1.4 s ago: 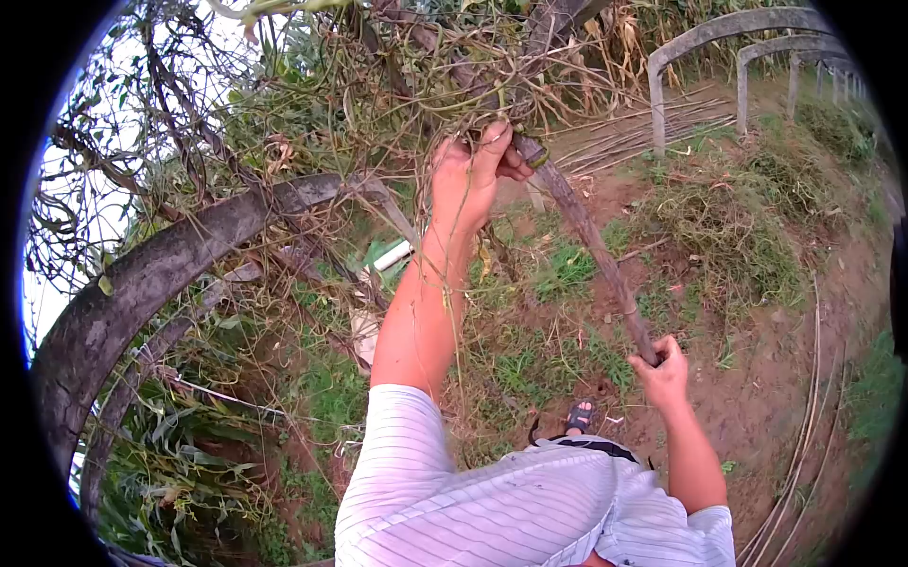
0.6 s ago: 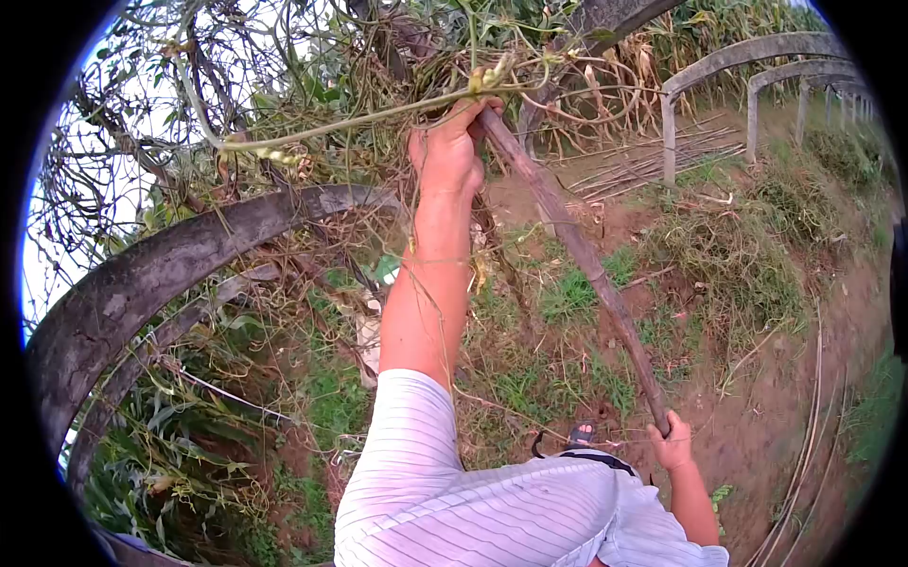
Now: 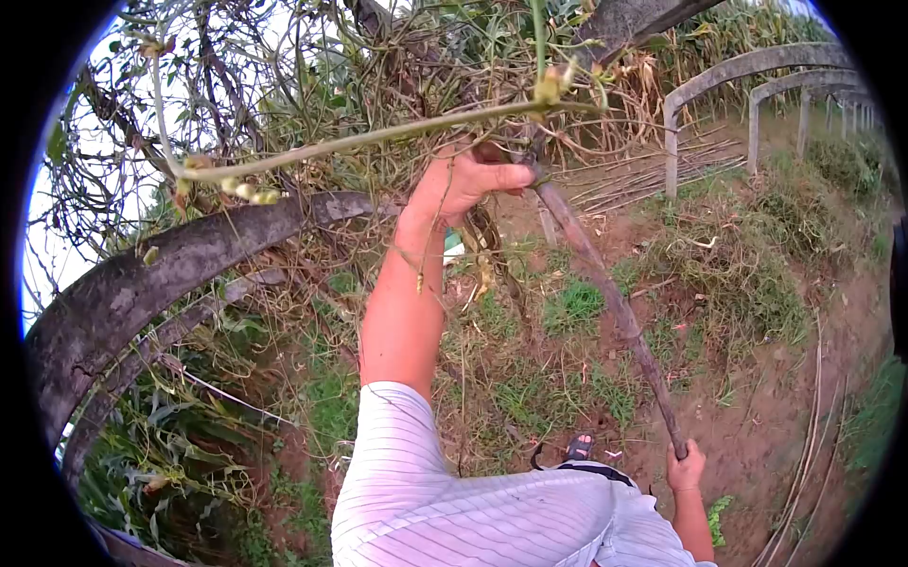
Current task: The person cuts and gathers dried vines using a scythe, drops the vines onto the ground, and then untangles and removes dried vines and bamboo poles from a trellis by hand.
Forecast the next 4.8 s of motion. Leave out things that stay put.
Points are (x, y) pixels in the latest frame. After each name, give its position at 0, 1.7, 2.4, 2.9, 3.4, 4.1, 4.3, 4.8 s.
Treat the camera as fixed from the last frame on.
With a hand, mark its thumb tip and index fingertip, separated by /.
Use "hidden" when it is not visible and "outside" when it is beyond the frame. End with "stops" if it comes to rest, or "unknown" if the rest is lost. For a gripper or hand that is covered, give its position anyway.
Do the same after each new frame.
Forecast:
thick pale brown bamboo pole: (624, 319) hidden (645, 347) (633, 358) (629, 363) (676, 554) outside outside
tangle of dried bean vines: (433, 92) hidden (355, 56) (375, 53) (364, 54) (424, 79) (399, 100) (393, 149)

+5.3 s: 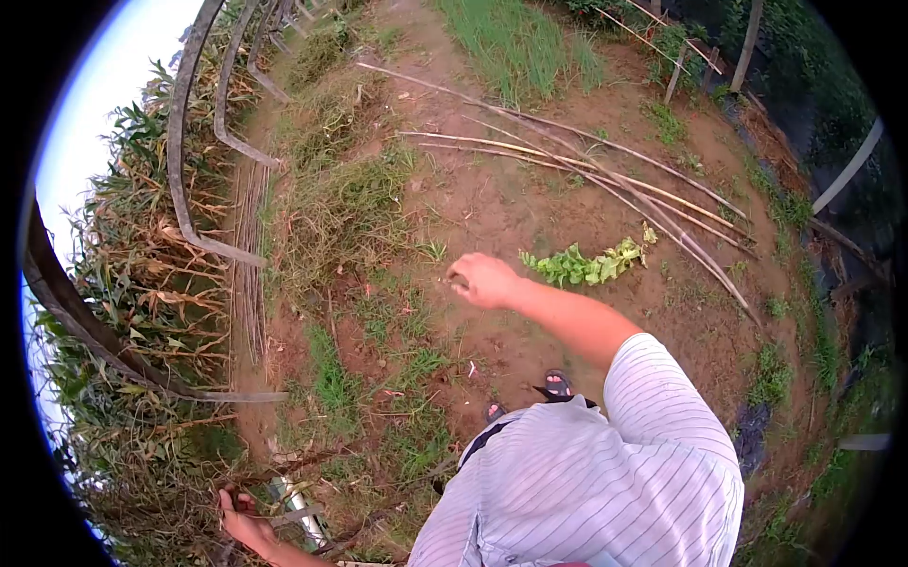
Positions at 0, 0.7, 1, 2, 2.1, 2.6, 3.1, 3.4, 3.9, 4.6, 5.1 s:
slender gray-brown bamboo pole: (192, 499) (192, 499) (192, 499) (231, 468) (234, 470) (259, 499) (221, 490) (219, 502) (149, 522) (247, 475) (218, 482)
tangle of dried bean vines: (177, 517) (186, 487) (186, 487) (186, 487) (186, 487) (208, 520) (169, 502) (167, 501) (125, 527) (144, 526) (134, 546)
left hand: (218, 491)/(228, 487) (262, 497)/(263, 483) (295, 540)/(296, 528) (241, 458)/(243, 459) (243, 459)/(250, 456) (274, 480)/(269, 476) (259, 469)/(259, 464) (250, 466)/(251, 460) (157, 500)/(157, 488) (111, 474)/(117, 464) (95, 476)/(111, 470)
right hand: (463, 287)/(461, 273) (618, 360)/(620, 364) (591, 342)/(592, 343) (515, 378)/(520, 378) (530, 376)/(533, 377) (401, 364)/(404, 352) (218, 479)/(228, 479) (227, 471)/(216, 476) (142, 526)/(129, 503) (389, 354)/(383, 337) (395, 393)/(399, 379)

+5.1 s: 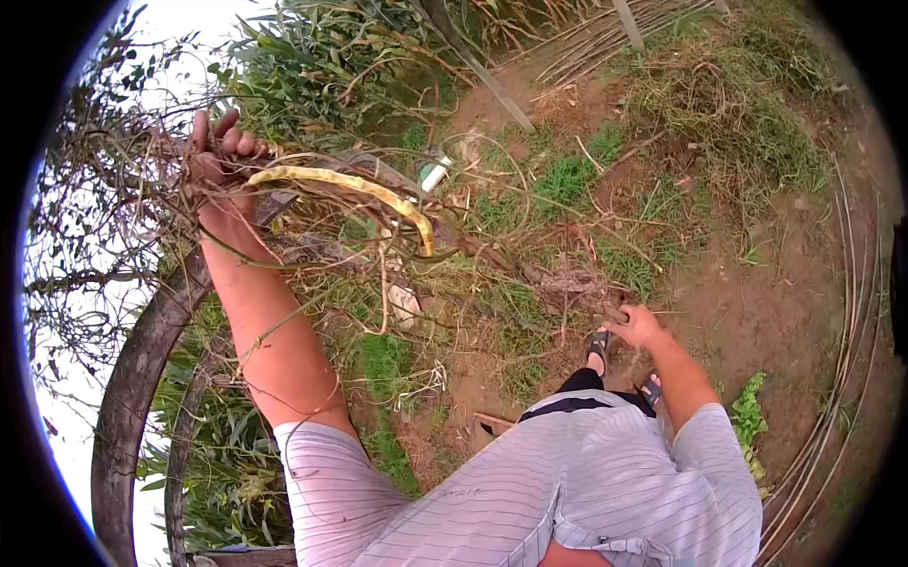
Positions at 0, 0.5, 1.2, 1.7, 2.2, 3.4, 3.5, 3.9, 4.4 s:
slender gray-brown bamboo pole: (383, 206) (371, 98) (453, 114) (428, 158) (451, 151) (448, 151) (477, 171) (427, 171) (427, 191)
tangle of dried bean vines: (206, 170) (217, 79) (321, 121) (352, 160) (362, 140) (253, 91) (261, 94) (252, 96) (228, 97)
left hand: (198, 116)/(238, 112) (245, 70)/(264, 58) (554, 370)/(565, 357) (632, 288)/(634, 278) (561, 207)/(576, 234) (312, 79)/(310, 86) (334, 75)/(332, 83) (316, 73)/(318, 77) (259, 80)/(264, 76)
right hand: (607, 325)/(622, 317) (613, 300)/(624, 306) (622, 272)/(648, 261) (492, 245)/(522, 236) (630, 328)/(656, 300) (720, 438)/(730, 429) (700, 427)/(723, 393) (634, 349)/(639, 355) (690, 431)/(700, 434)

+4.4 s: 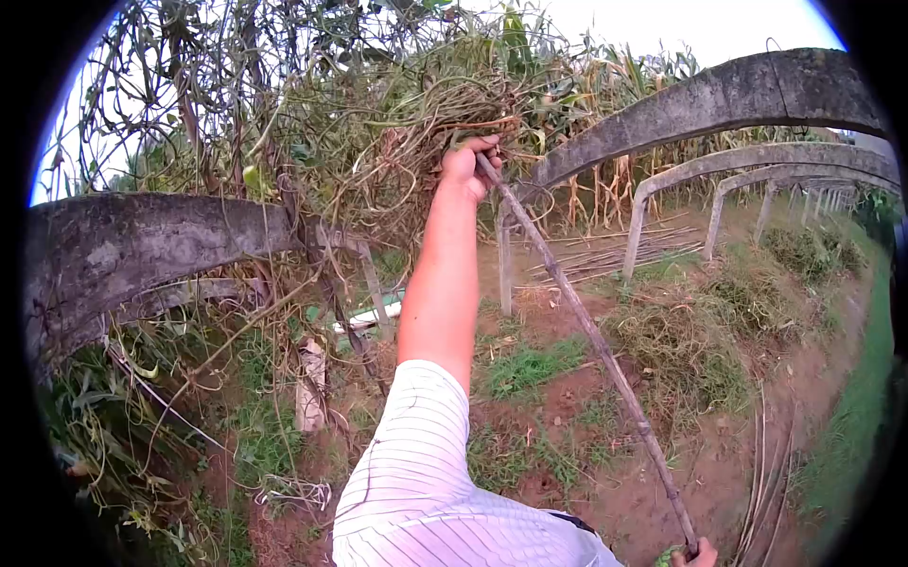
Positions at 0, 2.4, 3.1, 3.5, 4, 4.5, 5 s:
slender gray-brown bamboo pole: (603, 347) (687, 520) outside outside (768, 512) hidden hidden
tangle of dried bean vines: (447, 113) (395, 120) (419, 305) stops
left hand: (490, 136)/(496, 138) (429, 121)/(440, 136) (503, 260)/(518, 267) (513, 304)/(525, 314) (514, 366)/(533, 385) (562, 478)/(566, 481) (475, 513)/(478, 518)
right hand: (681, 550)/(686, 552) outside outside outside (660, 535)/(661, 535) (636, 501)/(634, 500) (592, 502)/(589, 501)

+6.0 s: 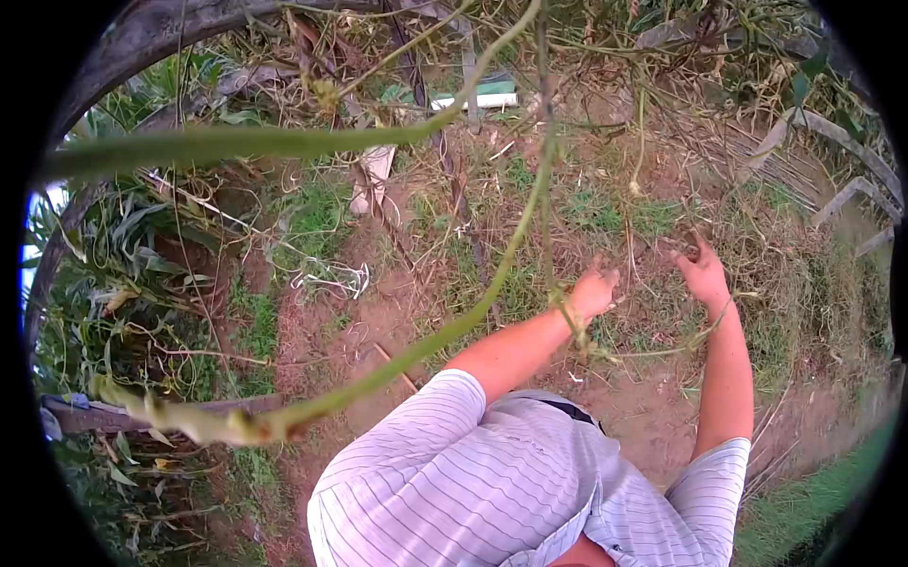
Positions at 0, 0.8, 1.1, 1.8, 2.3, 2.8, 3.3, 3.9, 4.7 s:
dark weathered bamboo pole: (423, 99) (423, 99) (423, 99) (423, 99) (423, 99) (399, 4) outside outside (568, 328)
tangle of dried bean vines: (567, 99) (577, 255) (596, 242) (596, 242) (596, 242) (596, 242) (596, 242) outside (710, 367)
left hand: (615, 276)/(603, 257) (566, 366)/(565, 373) (446, 427)/(449, 430) (491, 325)/(488, 323) (454, 230)/(443, 220) (474, 200)/(476, 203) (479, 164)/(483, 167) (495, 134)/(498, 140) (532, 185)/(544, 201)
right hand: (675, 254)/(694, 236) (618, 298)/(621, 312) (698, 335)/(701, 341) (663, 428)/(658, 427) (562, 329)/(564, 317) (434, 152)/(448, 141) (412, 99)/(432, 124) (483, 124)/(501, 90) (575, 463)/(597, 447)

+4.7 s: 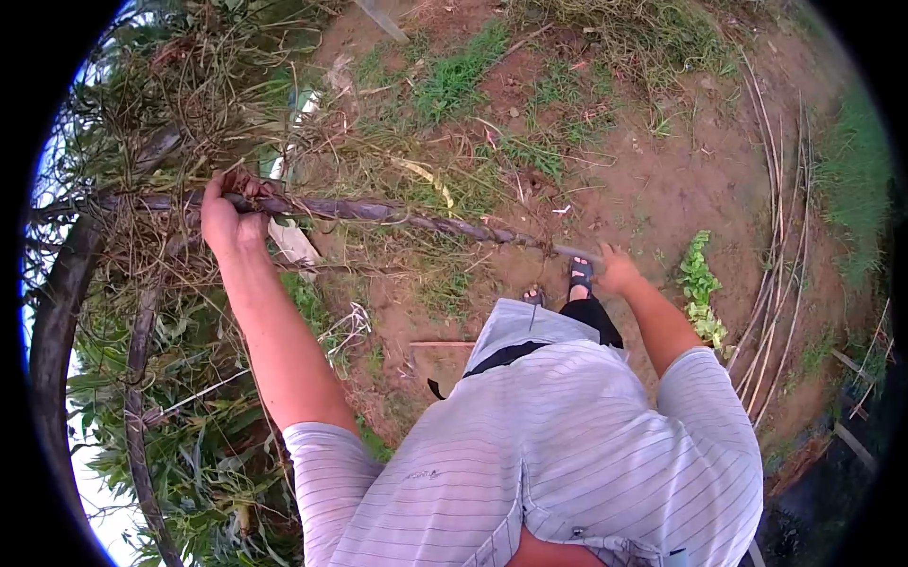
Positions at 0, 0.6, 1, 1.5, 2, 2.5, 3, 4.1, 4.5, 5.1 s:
dark weathered bamboo pole: (312, 207) (236, 253) (193, 210) (235, 190) (265, 186) (251, 194) (244, 203) (211, 200) (224, 193) (203, 195)
tangle of dried bean vines: (220, 135) (171, 211) (160, 177) (255, 164) (299, 170) (297, 189) (285, 197) (179, 202) (203, 201) (174, 204)
left hand: (223, 173)/(231, 172) (230, 211)/(237, 202) (245, 228)/(228, 204) (464, 206)/(470, 211) (412, 208)/(422, 214) (380, 226)/(374, 227) (421, 222)/(417, 206) (272, 183)/(281, 169) (279, 186)/(277, 180) (261, 172)/(272, 170)
right hand: (593, 282)/(600, 249) (429, 261)/(426, 253) (347, 216)/(347, 194) (384, 198)/(398, 189) (405, 200)/(415, 192) (393, 213)/(396, 199) (387, 220)/(384, 195) (482, 245)/(479, 213) (486, 250)/(491, 225) (488, 252)/(507, 250)

